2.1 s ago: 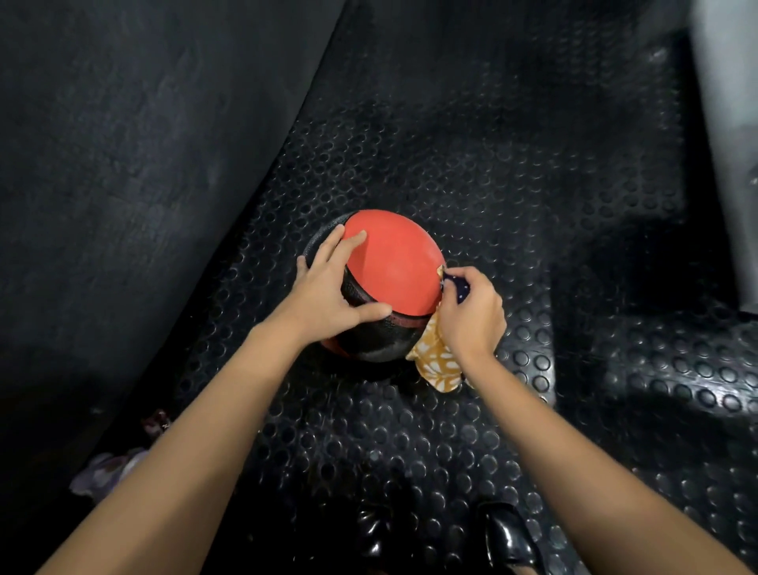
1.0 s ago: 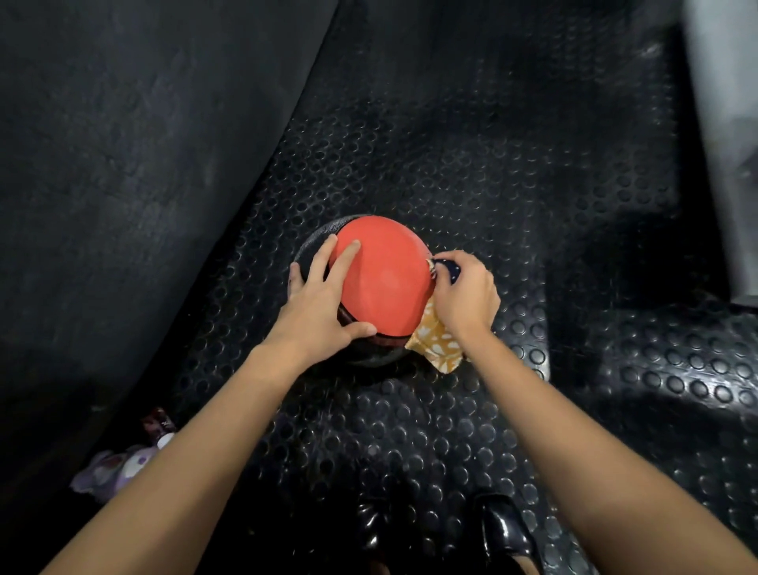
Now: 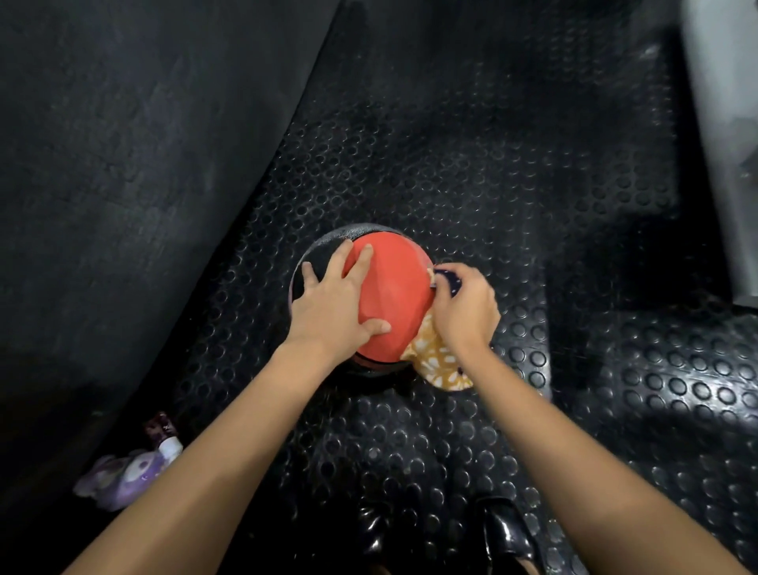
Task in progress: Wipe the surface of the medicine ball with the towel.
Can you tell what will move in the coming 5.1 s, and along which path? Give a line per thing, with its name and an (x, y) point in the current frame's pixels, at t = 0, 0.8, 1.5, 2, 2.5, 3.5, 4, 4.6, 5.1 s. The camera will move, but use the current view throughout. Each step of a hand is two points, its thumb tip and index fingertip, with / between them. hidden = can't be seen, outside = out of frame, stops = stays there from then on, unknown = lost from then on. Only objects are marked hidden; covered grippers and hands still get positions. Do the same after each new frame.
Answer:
red and black medicine ball: (364, 299) (362, 301) (360, 305) (360, 308) (356, 310) (360, 317) (359, 320) (360, 326) (365, 327)
yellow floral and navy towel: (441, 339) (435, 331) (435, 319) (424, 309) (436, 332) (426, 351) (436, 320) (423, 349) (439, 310)
left hand: (391, 325)/(366, 241) (388, 332)/(368, 245) (384, 342)/(367, 253) (383, 348)/(368, 259) (365, 258)/(347, 236) (378, 277)/(365, 251) (339, 262)/(330, 236) (339, 279)/(345, 256) (358, 278)/(356, 259)
right hand: (441, 273)/(436, 264) (432, 261)/(423, 254) (422, 249)/(412, 245) (393, 241)/(383, 238) (434, 269)/(426, 266) (423, 279)/(417, 271) (430, 259)/(435, 253) (391, 286)/(389, 272) (403, 253)/(396, 248)

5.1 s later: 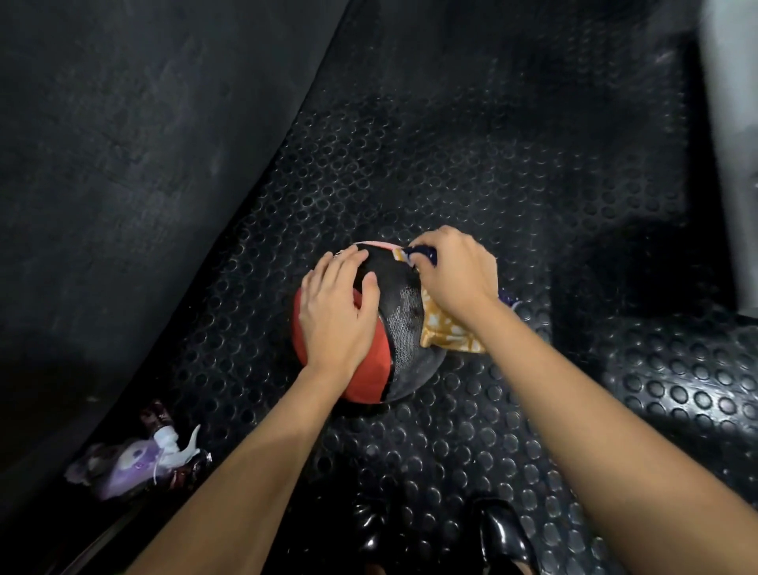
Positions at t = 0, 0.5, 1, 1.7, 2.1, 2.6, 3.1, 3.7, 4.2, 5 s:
red and black medicine ball: (372, 322) (375, 321) (373, 320) (372, 307) (371, 306) (375, 306) (373, 303) (371, 301) (370, 301) (372, 310)
yellow floral and navy towel: (448, 308) (441, 326) (447, 314) (447, 295) (432, 321) (446, 308) (443, 337) (439, 340) (442, 340) (443, 315)
left hand: (367, 272)/(365, 252) (368, 269)/(366, 250) (364, 268)/(361, 249) (363, 250)/(359, 227) (357, 247)/(354, 227) (367, 248)/(363, 227) (354, 244)/(352, 224) (350, 242)/(348, 221) (346, 242)/(343, 221) (402, 355)/(365, 241)
right hand: (414, 248)/(406, 243) (401, 262)/(395, 254) (424, 250)/(417, 244) (420, 234)/(415, 229) (390, 257)/(385, 248) (423, 239)/(418, 231) (395, 283)/(393, 273) (390, 291)/(389, 281) (399, 288)/(397, 281) (410, 259)/(406, 248)

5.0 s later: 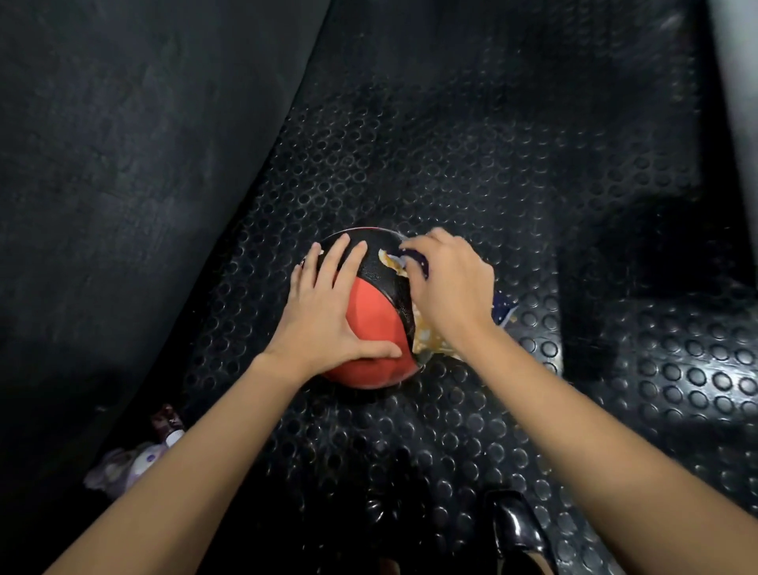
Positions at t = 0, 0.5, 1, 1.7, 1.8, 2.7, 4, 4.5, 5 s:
red and black medicine ball: (370, 307) (363, 314) (356, 312) (347, 314) (350, 313) (362, 315) (359, 313) (363, 305) (364, 273)
yellow floral and navy towel: (443, 308) (432, 347) (428, 339) (430, 324) (426, 346) (433, 319) (436, 348) (433, 351) (428, 276)
left hand: (402, 352)/(359, 238) (400, 359)/(354, 249) (367, 258)/(355, 233) (346, 268)/(342, 242) (348, 267)/(345, 240) (369, 272)/(364, 246) (357, 270)/(354, 242) (355, 250)/(357, 221) (359, 222)/(367, 197)
right hand: (406, 253)/(402, 242) (376, 297)/(374, 292) (404, 274)/(400, 265) (406, 262)/(402, 253) (392, 281)/(388, 270) (405, 254)/(398, 245) (403, 278)/(396, 266) (429, 289)/(426, 276) (418, 215)/(417, 208)

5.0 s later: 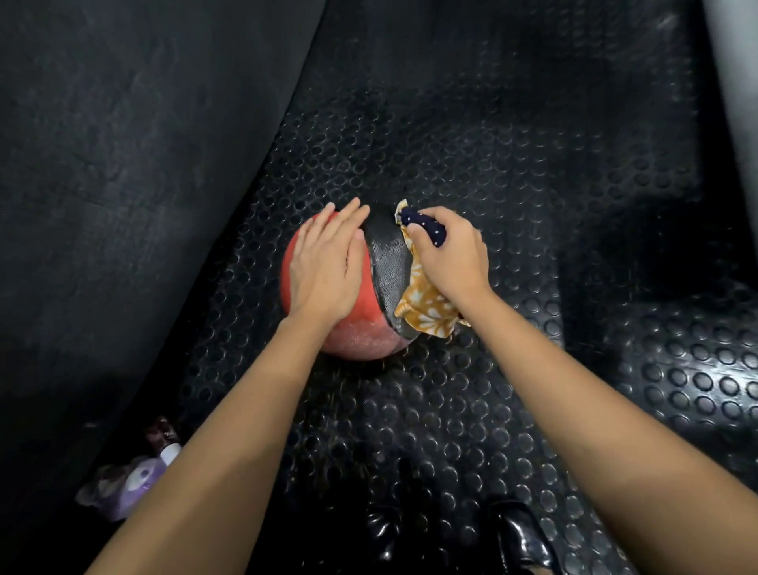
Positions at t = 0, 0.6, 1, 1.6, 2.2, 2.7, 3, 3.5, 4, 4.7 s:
red and black medicine ball: (360, 281) (357, 283) (361, 287) (361, 289) (356, 294) (356, 295) (351, 297) (341, 306) (342, 308) (350, 304)
yellow floral and navy towel: (426, 283) (428, 328) (433, 315) (438, 328) (431, 301) (431, 315) (427, 321) (409, 313) (406, 356) (421, 364)
left hand: (354, 229)/(362, 204) (341, 235)/(345, 206) (353, 243)/(352, 213) (353, 247)/(344, 213) (342, 258)/(338, 224) (349, 246)/(346, 230) (355, 228)/(358, 207) (326, 252)/(331, 226) (324, 260)/(327, 231) (340, 252)/(339, 225)
right hand: (415, 222)/(414, 214) (384, 275)/(380, 264) (388, 260)/(384, 254) (389, 280)/(384, 274) (408, 239)/(407, 225) (408, 250)/(405, 242) (401, 257)/(401, 249) (384, 248)/(384, 239) (357, 300)/(355, 287) (379, 305)/(377, 292)

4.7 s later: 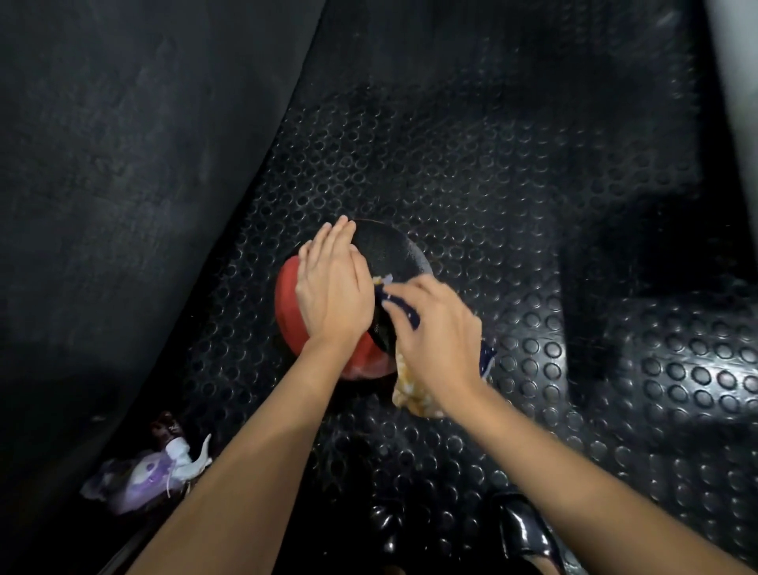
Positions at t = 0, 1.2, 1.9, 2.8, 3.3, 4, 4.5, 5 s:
red and black medicine ball: (355, 299) (350, 301) (352, 308) (355, 309) (361, 308) (339, 313) (345, 318) (348, 320)
yellow floral and navy towel: (426, 357) (427, 358) (427, 322) (435, 324) (439, 310) (423, 353) (426, 330) (431, 320)
left hand: (346, 247)/(345, 220) (333, 251)/(336, 224) (344, 266)/(347, 237) (354, 271)/(358, 240) (362, 267)/(365, 239) (343, 261)/(337, 233) (354, 278)/(346, 249) (361, 283)/(353, 253)
right hand: (386, 299)/(383, 287) (391, 300)/(386, 293) (409, 256)/(404, 247) (409, 251)/(405, 245) (428, 246)/(424, 240) (423, 287)/(419, 279) (404, 263)/(399, 254) (406, 253)/(402, 246)

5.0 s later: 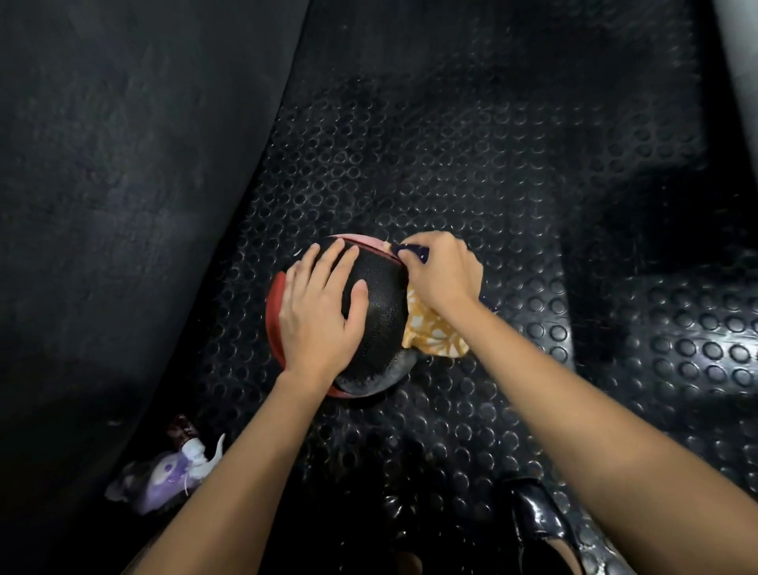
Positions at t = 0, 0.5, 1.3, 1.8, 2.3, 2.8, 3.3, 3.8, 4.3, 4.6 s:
red and black medicine ball: (347, 315) (347, 317) (351, 321) (349, 321) (346, 315) (371, 312) (370, 308) (385, 276) (362, 307) (367, 308)
yellow floral and navy towel: (431, 311) (424, 322) (425, 309) (434, 322) (440, 341) (454, 352) (451, 350) (459, 251) (423, 290) (437, 288)
left hand: (357, 278)/(349, 248) (356, 280)/(347, 250) (367, 291)/(342, 251) (355, 289)/(335, 252) (349, 273)/(328, 242) (344, 260)/(293, 247) (320, 242)/(313, 258) (310, 284)/(342, 285) (308, 268)/(311, 247) (315, 262)/(322, 240)
right hand: (402, 245)/(397, 238) (385, 253)/(378, 243) (372, 247)/(365, 240) (402, 258)/(397, 248) (435, 278)/(429, 273) (461, 294)/(429, 312) (464, 287)/(428, 305) (444, 189)/(449, 205) (406, 213)/(416, 205) (392, 219)/(394, 199)

